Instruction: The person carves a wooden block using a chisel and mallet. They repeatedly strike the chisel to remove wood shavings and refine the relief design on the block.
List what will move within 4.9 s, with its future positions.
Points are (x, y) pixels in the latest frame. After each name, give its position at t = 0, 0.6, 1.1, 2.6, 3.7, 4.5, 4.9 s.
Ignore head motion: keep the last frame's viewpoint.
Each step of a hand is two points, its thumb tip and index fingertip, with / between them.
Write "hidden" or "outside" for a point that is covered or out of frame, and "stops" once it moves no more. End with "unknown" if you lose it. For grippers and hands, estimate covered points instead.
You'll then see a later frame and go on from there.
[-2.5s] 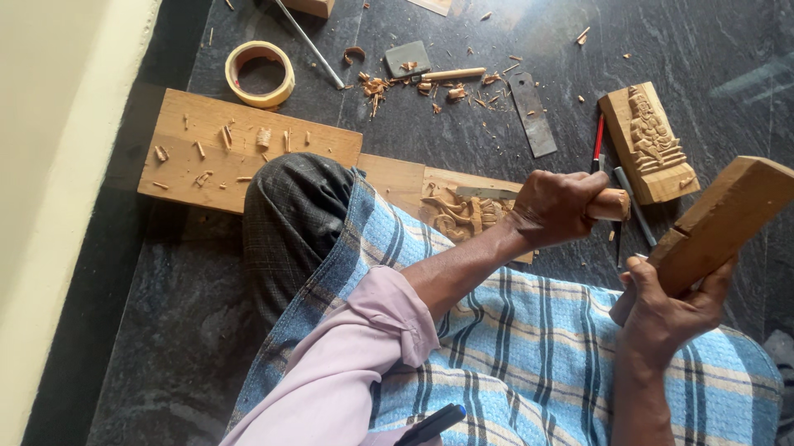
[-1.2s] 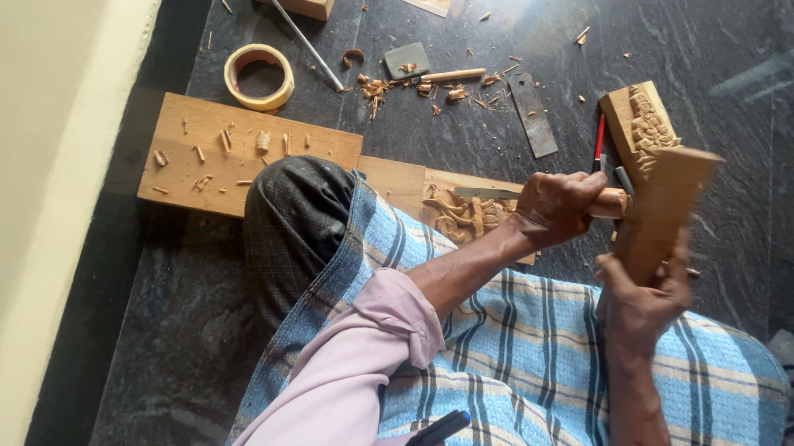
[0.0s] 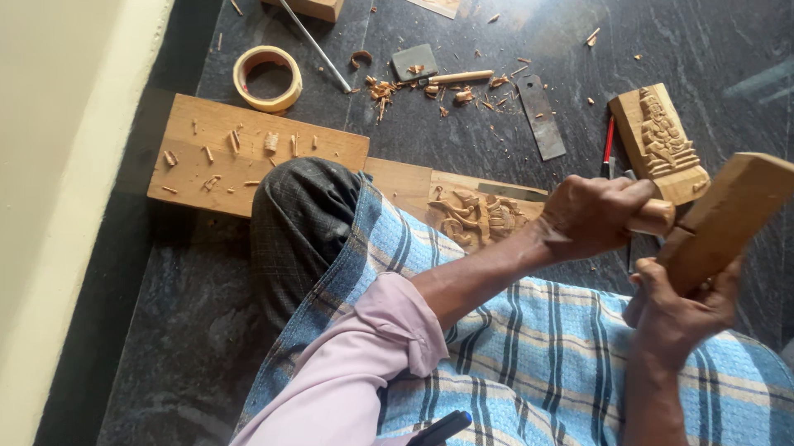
wooden-handled steel chisel: (576, 203) (549, 197) (540, 194) (546, 201) (568, 221) (564, 206) (564, 208)
rectangular wooden mallet: (712, 232) (665, 228) (647, 226) (710, 232) (743, 254) (762, 236) (706, 230)
left hand: (644, 202)/(636, 203) (614, 191)/(603, 193) (604, 187)/(597, 187) (606, 202)/(605, 195) (621, 237)/(626, 226) (621, 204)/(620, 202) (614, 207)/(618, 202)
right hand: (642, 261)/(705, 237) (625, 265)/(703, 228) (610, 265)/(675, 224) (640, 264)/(707, 234) (679, 270)/(718, 262) (693, 262)/(751, 248) (649, 264)/(701, 229)

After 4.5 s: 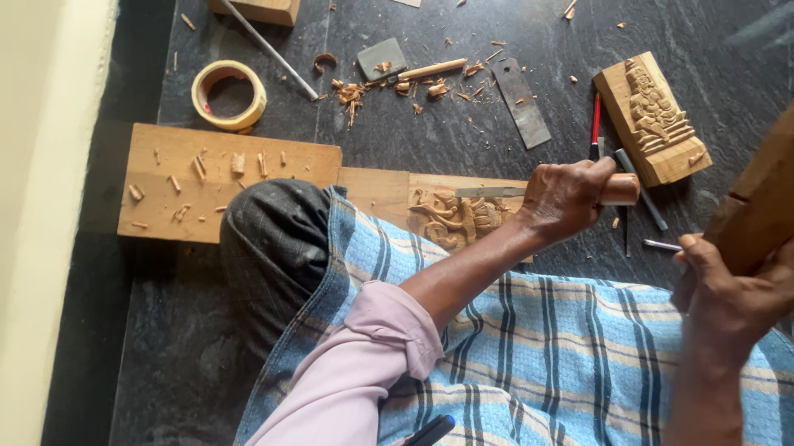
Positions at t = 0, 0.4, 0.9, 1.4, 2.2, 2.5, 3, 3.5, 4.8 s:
rectangular wooden mallet: (754, 208) (695, 204) (691, 207) (652, 218) (713, 212) (723, 209) (727, 205) (723, 203) (666, 207)
left hand: (607, 182)/(604, 181) (600, 186)/(602, 181) (598, 189)/(601, 187) (591, 197)/(594, 193) (603, 198)/(602, 190) (605, 184)/(605, 180) (612, 170)/(610, 168) (608, 178)/(607, 172) (592, 192)/(597, 185)
right hand: (683, 241)/(743, 221) (638, 246)/(691, 203) (626, 254)/(676, 206) (621, 258)/(672, 211) (651, 246)/(713, 211) (656, 247)/(715, 215) (658, 246)/(711, 218) (657, 243)/(706, 216) (630, 255)/(684, 206)

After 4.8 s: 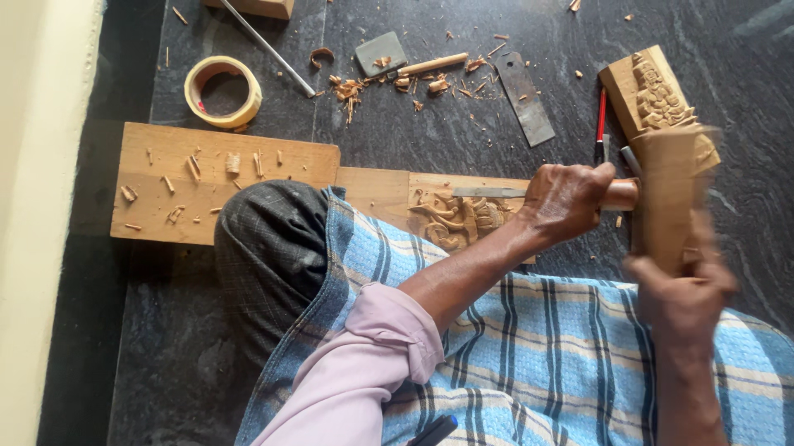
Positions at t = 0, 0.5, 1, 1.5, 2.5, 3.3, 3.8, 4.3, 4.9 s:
wooden-handled steel chisel: (545, 193) (534, 189) (541, 190) (540, 191) (533, 190) (534, 181) (536, 190) (541, 191) (549, 186)
rectangular wooden mallet: (666, 208) (652, 211) (713, 204) (692, 201) (655, 201) (682, 192) (691, 192) (694, 192) (701, 191)
left hand: (592, 193)/(597, 186) (592, 183)/(597, 180) (596, 191)/(595, 180) (591, 188)/(593, 181) (585, 185)/(588, 178) (595, 173)/(607, 178) (592, 184)/(595, 180) (600, 183)/(602, 176) (609, 176)/(610, 168)
right hand: (630, 257)/(685, 207) (627, 256)/(684, 203) (651, 246)/(700, 211) (633, 249)/(691, 202) (623, 249)/(687, 202) (622, 242)/(685, 194) (625, 239)/(684, 195) (626, 244)/(689, 199) (632, 244)/(691, 204)

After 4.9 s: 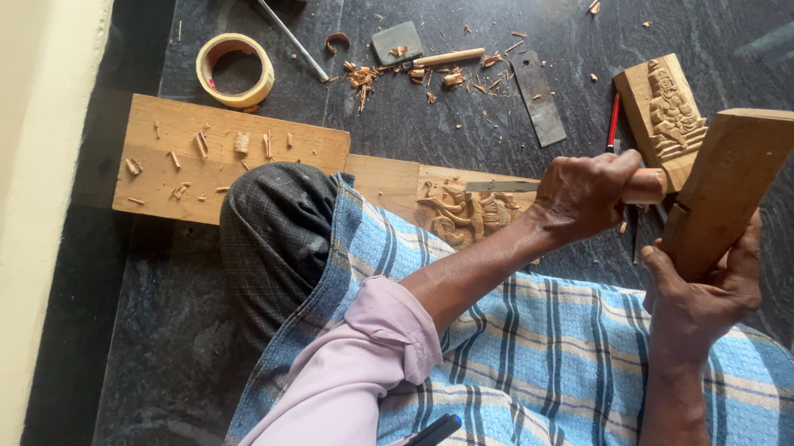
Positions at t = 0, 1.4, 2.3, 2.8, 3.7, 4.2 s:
wooden-handled steel chisel: (566, 186) (557, 188) (572, 191) (559, 175) stops
rectangular wooden mallet: (725, 199) (673, 201) (729, 204) (730, 199) (688, 158) (709, 149)
left hand: (628, 180)/(630, 172) (622, 171)/(616, 173) (657, 186)/(641, 185) (646, 171)/(616, 144) (630, 154)/(615, 135) (621, 157)/(611, 142)
right hand: (648, 249)/(713, 212) (642, 243)/(698, 198) (672, 237)/(724, 205) (664, 243)/(727, 206) (655, 202)/(704, 161) (654, 202)/(706, 159)

